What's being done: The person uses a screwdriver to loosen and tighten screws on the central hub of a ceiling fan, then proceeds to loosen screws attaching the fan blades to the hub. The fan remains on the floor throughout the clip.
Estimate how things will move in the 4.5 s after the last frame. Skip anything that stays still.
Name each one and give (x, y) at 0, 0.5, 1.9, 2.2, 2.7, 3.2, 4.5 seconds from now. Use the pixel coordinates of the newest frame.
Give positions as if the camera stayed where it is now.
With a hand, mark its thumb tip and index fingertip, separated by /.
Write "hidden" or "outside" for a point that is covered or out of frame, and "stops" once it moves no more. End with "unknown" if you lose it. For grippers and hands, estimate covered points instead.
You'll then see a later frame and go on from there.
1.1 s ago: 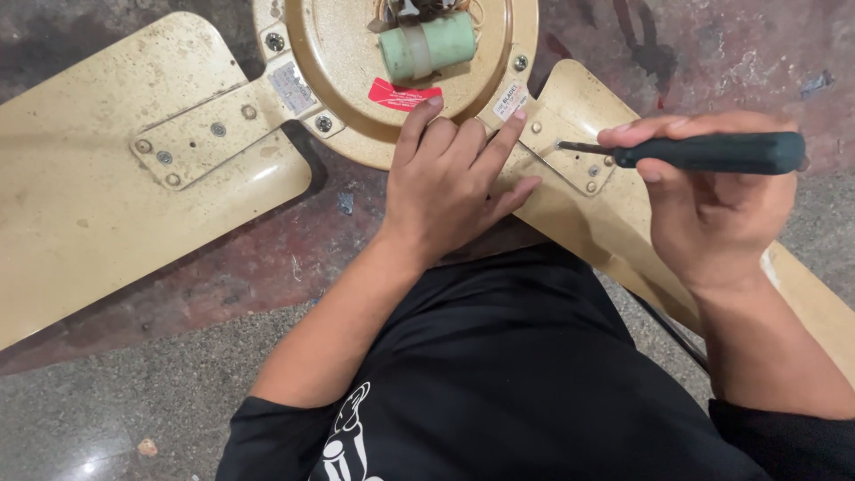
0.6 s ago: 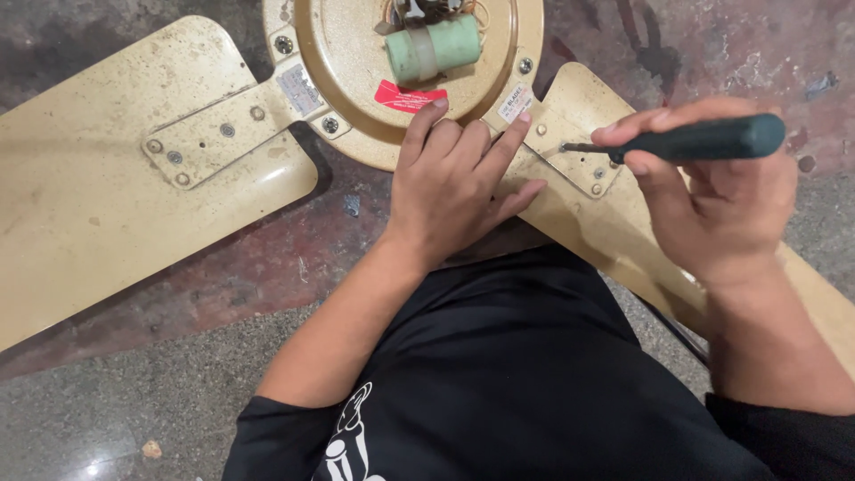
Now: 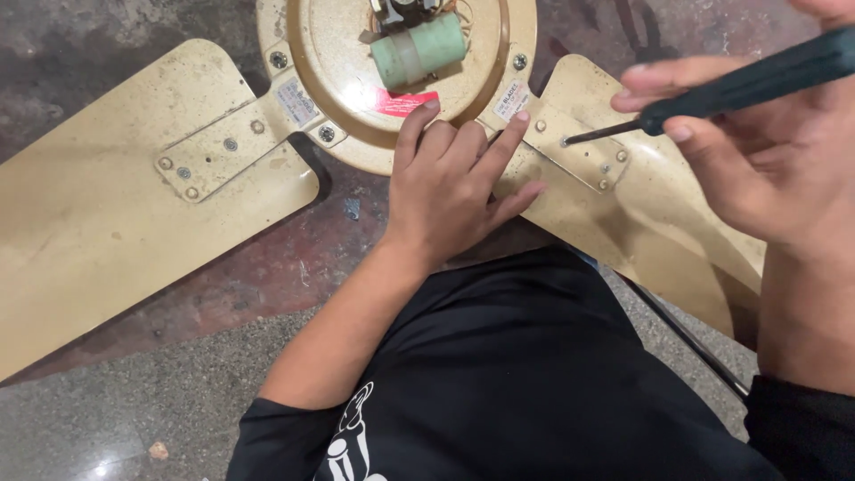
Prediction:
dark green-handled screwdriver: (721, 95) (707, 95) (695, 107) (681, 117) (679, 132) (686, 111) (698, 69)
left hand: (539, 182)/(522, 114) (535, 180)/(518, 114) (535, 175)/(514, 113) (537, 174)/(516, 112) (537, 172)/(516, 111) (537, 166)/(518, 104) (561, 193)/(520, 96)
right hand: (683, 121)/(775, 18) (669, 120)/(762, 45) (665, 118)/(784, 48) (656, 119)/(764, 66) (640, 135)/(759, 110) (658, 109)/(783, 91) (711, 91)/(782, 50)

